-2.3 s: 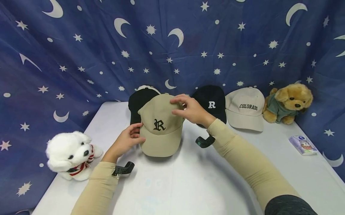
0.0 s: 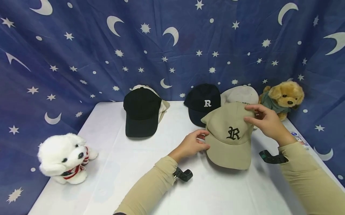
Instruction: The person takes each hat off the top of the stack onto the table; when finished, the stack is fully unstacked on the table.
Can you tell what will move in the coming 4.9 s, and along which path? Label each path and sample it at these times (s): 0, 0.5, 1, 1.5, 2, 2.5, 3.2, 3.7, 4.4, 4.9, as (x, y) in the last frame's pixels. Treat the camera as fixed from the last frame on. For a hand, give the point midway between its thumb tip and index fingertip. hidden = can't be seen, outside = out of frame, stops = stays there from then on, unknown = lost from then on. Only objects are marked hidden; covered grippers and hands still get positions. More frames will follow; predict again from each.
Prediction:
khaki cap with black gothic R: (230, 135) (243, 135) (256, 136) (260, 137) (266, 142) (270, 147) (272, 144) (271, 140) (266, 141) (266, 141)
left hand: (209, 140) (221, 141) (232, 144) (237, 147) (243, 153) (247, 157) (250, 153) (253, 153) (248, 152) (231, 143)
right hand: (244, 113) (256, 114) (266, 114) (268, 114) (274, 119) (279, 124) (277, 119) (277, 116) (280, 113) (274, 114)

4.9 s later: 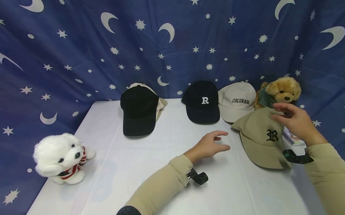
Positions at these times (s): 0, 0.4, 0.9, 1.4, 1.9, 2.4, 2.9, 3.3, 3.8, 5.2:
left hand: (229, 140) (211, 134) (178, 128) (149, 127) (134, 124) (126, 119) (126, 119) (127, 120) (126, 121) (129, 122)
right hand: (271, 111) (257, 110) (237, 112) (217, 107) (196, 105) (180, 102) (167, 102) (163, 103) (153, 100) (154, 103)

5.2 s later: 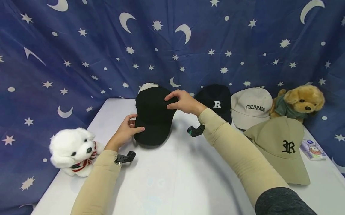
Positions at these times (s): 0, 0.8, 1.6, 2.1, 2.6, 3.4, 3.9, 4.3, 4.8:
plain black cap: (155, 116) (174, 128) (200, 136) (212, 139) (220, 139) (226, 140) (230, 141) (233, 141) (234, 141)
left hand: (140, 121) (157, 133) (181, 143) (194, 146) (201, 148) (207, 149) (212, 150) (215, 151) (217, 150)
right hand: (166, 104) (187, 111) (212, 112) (227, 115) (234, 115) (240, 115) (244, 114) (246, 114) (247, 115)

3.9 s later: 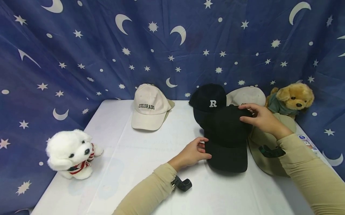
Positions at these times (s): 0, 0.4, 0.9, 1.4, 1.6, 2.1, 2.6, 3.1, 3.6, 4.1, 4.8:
left hand: (210, 148) (212, 149) (214, 148) (214, 148) (212, 147) (214, 147) (213, 147) (210, 144) (200, 138) (211, 143) (212, 143)

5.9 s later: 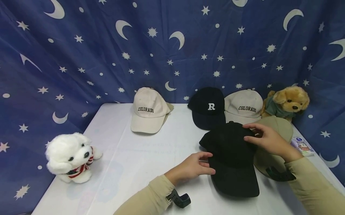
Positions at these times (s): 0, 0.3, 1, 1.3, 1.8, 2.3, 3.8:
plain black cap: (231, 158) (229, 156) (228, 150) stops
left hand: (213, 164) (212, 160) (212, 155) (211, 154) (188, 136) (158, 123) (136, 117)
right hand: (242, 132) (239, 130) (238, 126) (238, 125) (235, 118) (213, 110) (165, 106)

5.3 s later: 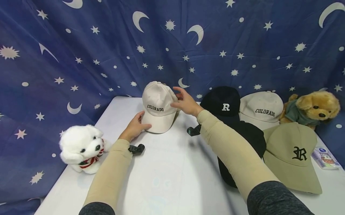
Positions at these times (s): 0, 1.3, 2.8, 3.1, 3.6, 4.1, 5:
cream COLORADO cap: (158, 107) (168, 112) (185, 139) (188, 142) (189, 145) (191, 148) (191, 154)
left hand: (147, 117) (152, 118) (165, 144) (166, 147) (168, 150) (169, 154) (168, 158)
right hand: (172, 96) (178, 95) (195, 117) (196, 120) (198, 120) (200, 124) (199, 129)

